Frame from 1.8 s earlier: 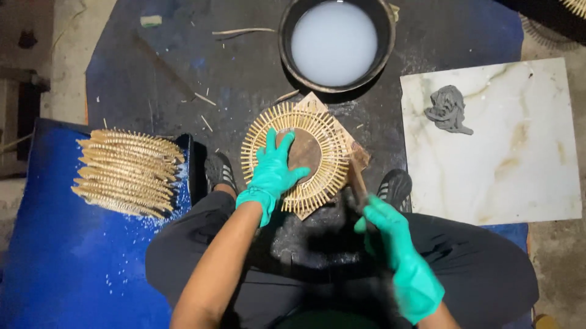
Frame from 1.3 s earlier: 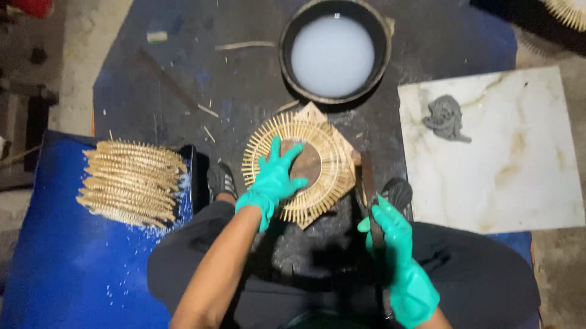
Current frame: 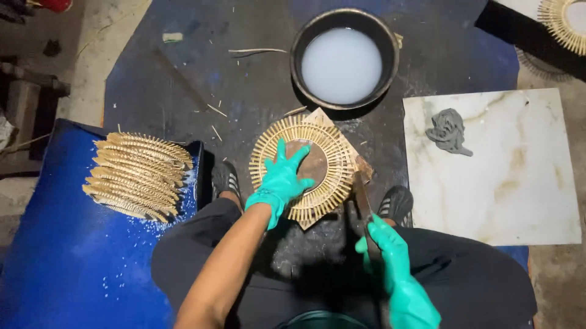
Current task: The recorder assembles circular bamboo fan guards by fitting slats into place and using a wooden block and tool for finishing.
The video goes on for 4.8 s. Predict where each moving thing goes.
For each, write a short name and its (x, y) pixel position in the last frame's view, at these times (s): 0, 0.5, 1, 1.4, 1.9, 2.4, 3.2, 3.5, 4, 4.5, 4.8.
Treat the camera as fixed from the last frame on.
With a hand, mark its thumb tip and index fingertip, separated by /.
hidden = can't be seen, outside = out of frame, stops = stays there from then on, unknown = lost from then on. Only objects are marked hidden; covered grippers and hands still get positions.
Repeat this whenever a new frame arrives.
long dark flat metal bar: (372, 238) (369, 234) (372, 236) (367, 254) (363, 251) (359, 248) (361, 240) (364, 241) (452, 212) (396, 224) (397, 228)
left hand: (312, 181)/(305, 145) (312, 189)/(307, 149) (318, 185)/(308, 146) (321, 170)/(292, 138) (320, 174)/(291, 140) (318, 179)/(295, 144) (307, 183)/(291, 143) (306, 188)/(300, 146) (296, 187)/(304, 154) (305, 182)/(298, 142) (306, 183)/(303, 145)
right hand: (370, 224)/(363, 221) (362, 214)/(357, 226) (370, 215)/(364, 207) (371, 228)/(360, 232) (364, 229)/(353, 249) (364, 239)/(354, 238) (366, 224)/(359, 229) (362, 224)/(356, 242) (420, 208)/(420, 191) (353, 210)/(348, 195) (351, 209)/(349, 194)

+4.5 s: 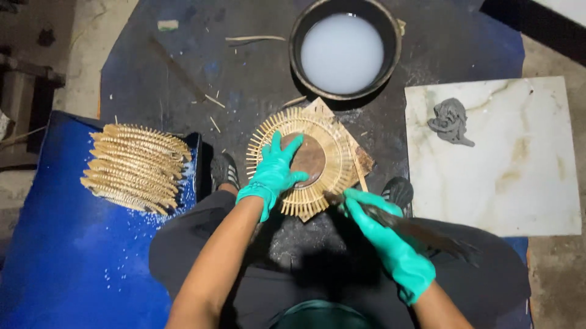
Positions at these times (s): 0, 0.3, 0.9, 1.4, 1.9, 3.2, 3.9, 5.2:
long dark flat metal bar: (398, 225) (398, 229) (391, 227) (389, 229) (389, 230) (394, 226) (396, 234) (378, 228)
left hand: (305, 179)/(298, 138) (305, 180)/(304, 141) (304, 181)/(304, 142) (312, 184)/(307, 141) (312, 188)/(309, 144) (311, 187)/(301, 148) (305, 191)/(306, 152) (307, 184)/(304, 141)
right hand: (354, 209)/(349, 194) (351, 208)/(350, 193) (346, 210)/(343, 195) (348, 210)/(343, 195) (348, 213)/(343, 199) (351, 208)/(350, 196) (350, 210)/(349, 197) (367, 201)/(366, 190)

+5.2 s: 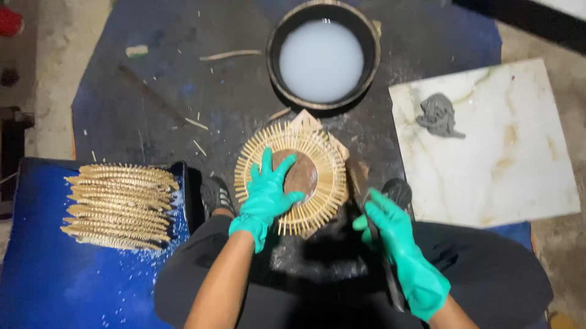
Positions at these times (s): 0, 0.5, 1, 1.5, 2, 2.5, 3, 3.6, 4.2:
long dark flat metal bar: (377, 236) (367, 209) (380, 201) (355, 154) (361, 167) (393, 155) (380, 162) (391, 158) (388, 162)
short flat bamboo stick: hidden (354, 175) (376, 146) (318, 167) (325, 175) (356, 158) (345, 166) (355, 162) (350, 165)
left hand: (300, 199)/(292, 156) (302, 190)/(300, 157) (296, 186)/(277, 153) (283, 160)/(288, 160) (298, 163)/(301, 154) (309, 190)/(283, 150) (311, 194)/(293, 152) (311, 199)/(298, 155) (309, 200)/(303, 157)
right hand: (363, 210)/(360, 198) (369, 188)/(368, 189) (384, 172)/(383, 175) (349, 170)/(350, 158) (349, 171)/(350, 177) (382, 160)/(391, 160) (369, 166)/(382, 169) (381, 161)/(394, 163) (377, 163)/(390, 160)

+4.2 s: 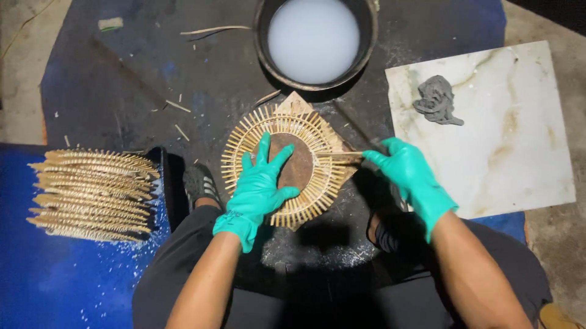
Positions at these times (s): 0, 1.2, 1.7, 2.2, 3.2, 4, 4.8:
long dark flat metal bar: (380, 154) (385, 149) (378, 161) (367, 250) (380, 153) (375, 156) (433, 201)
short flat bamboo stick: (340, 155) (345, 155) (340, 163) (342, 212) (340, 161) (337, 162) (309, 198)
left hand: (297, 194)/(290, 147) (287, 199)/(294, 163) (300, 192)/(286, 144) (301, 188)/(285, 141) (300, 190)/(281, 143) stops
right hand: (369, 154)/(382, 151) (371, 156)/(378, 157) (368, 163)/(380, 163) (359, 227)/(352, 229) (367, 158)/(380, 158) (363, 158)/(375, 161) (355, 189)/(347, 176)

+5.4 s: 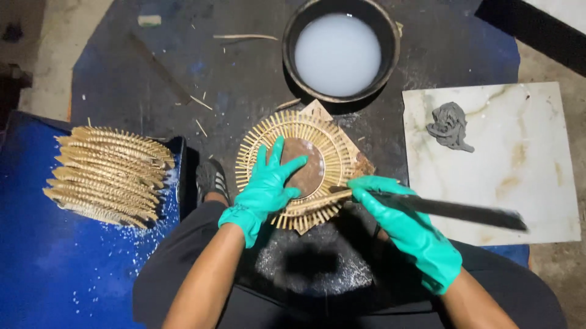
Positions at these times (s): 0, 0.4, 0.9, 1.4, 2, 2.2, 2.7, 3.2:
long dark flat metal bar: (432, 207) (432, 196) (444, 180) (400, 158) (441, 172) (436, 149) (400, 157) (406, 153)
short flat bamboo stick: (320, 201) (319, 192) (341, 181) (351, 167) (324, 182) (335, 170) (352, 167) (354, 164)
left hand: (298, 195)/(303, 157) (303, 197)/(302, 158) (304, 192)/(300, 154) (305, 192)/(300, 150) (303, 187)/(298, 149) (301, 188)/(302, 152) (307, 191)/(300, 148) (310, 190)/(297, 146)
right hand: (363, 193)/(355, 184) (361, 186)/(356, 178) (371, 176)/(367, 170) (379, 168)/(395, 172) (361, 177)/(356, 172) (372, 163)/(367, 162) (381, 166)/(386, 167) (386, 161)/(397, 167)

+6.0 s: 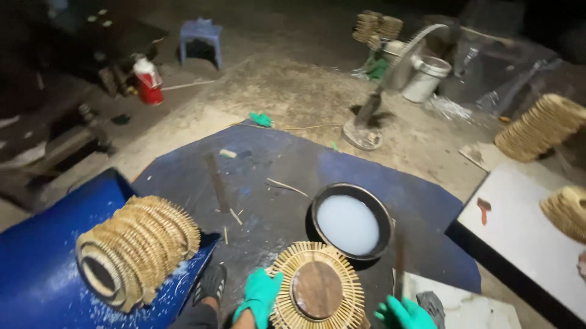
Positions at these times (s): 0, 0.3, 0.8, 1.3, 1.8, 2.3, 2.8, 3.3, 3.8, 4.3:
round bamboo fan guard with wooden centre disc: (316, 288) (322, 289) (401, 292) (404, 295) (323, 288) (319, 298) (313, 290) (316, 288) (321, 286) (321, 289)
long dark flat metal bar: (399, 283) (356, 282) (386, 295) (422, 312) outside outside outside outside outside outside
left hand: (281, 275)/(274, 274) (284, 274)/(277, 283) (391, 306)/(388, 288) (398, 301)/(392, 284) (328, 290)/(325, 280) (327, 323)/(329, 273) (327, 313)/(316, 267) (319, 290)/(315, 279) (341, 312)/(327, 265) (339, 315)/(328, 266)
right hand: (394, 298)/(391, 299) (353, 295)/(352, 296) unknown

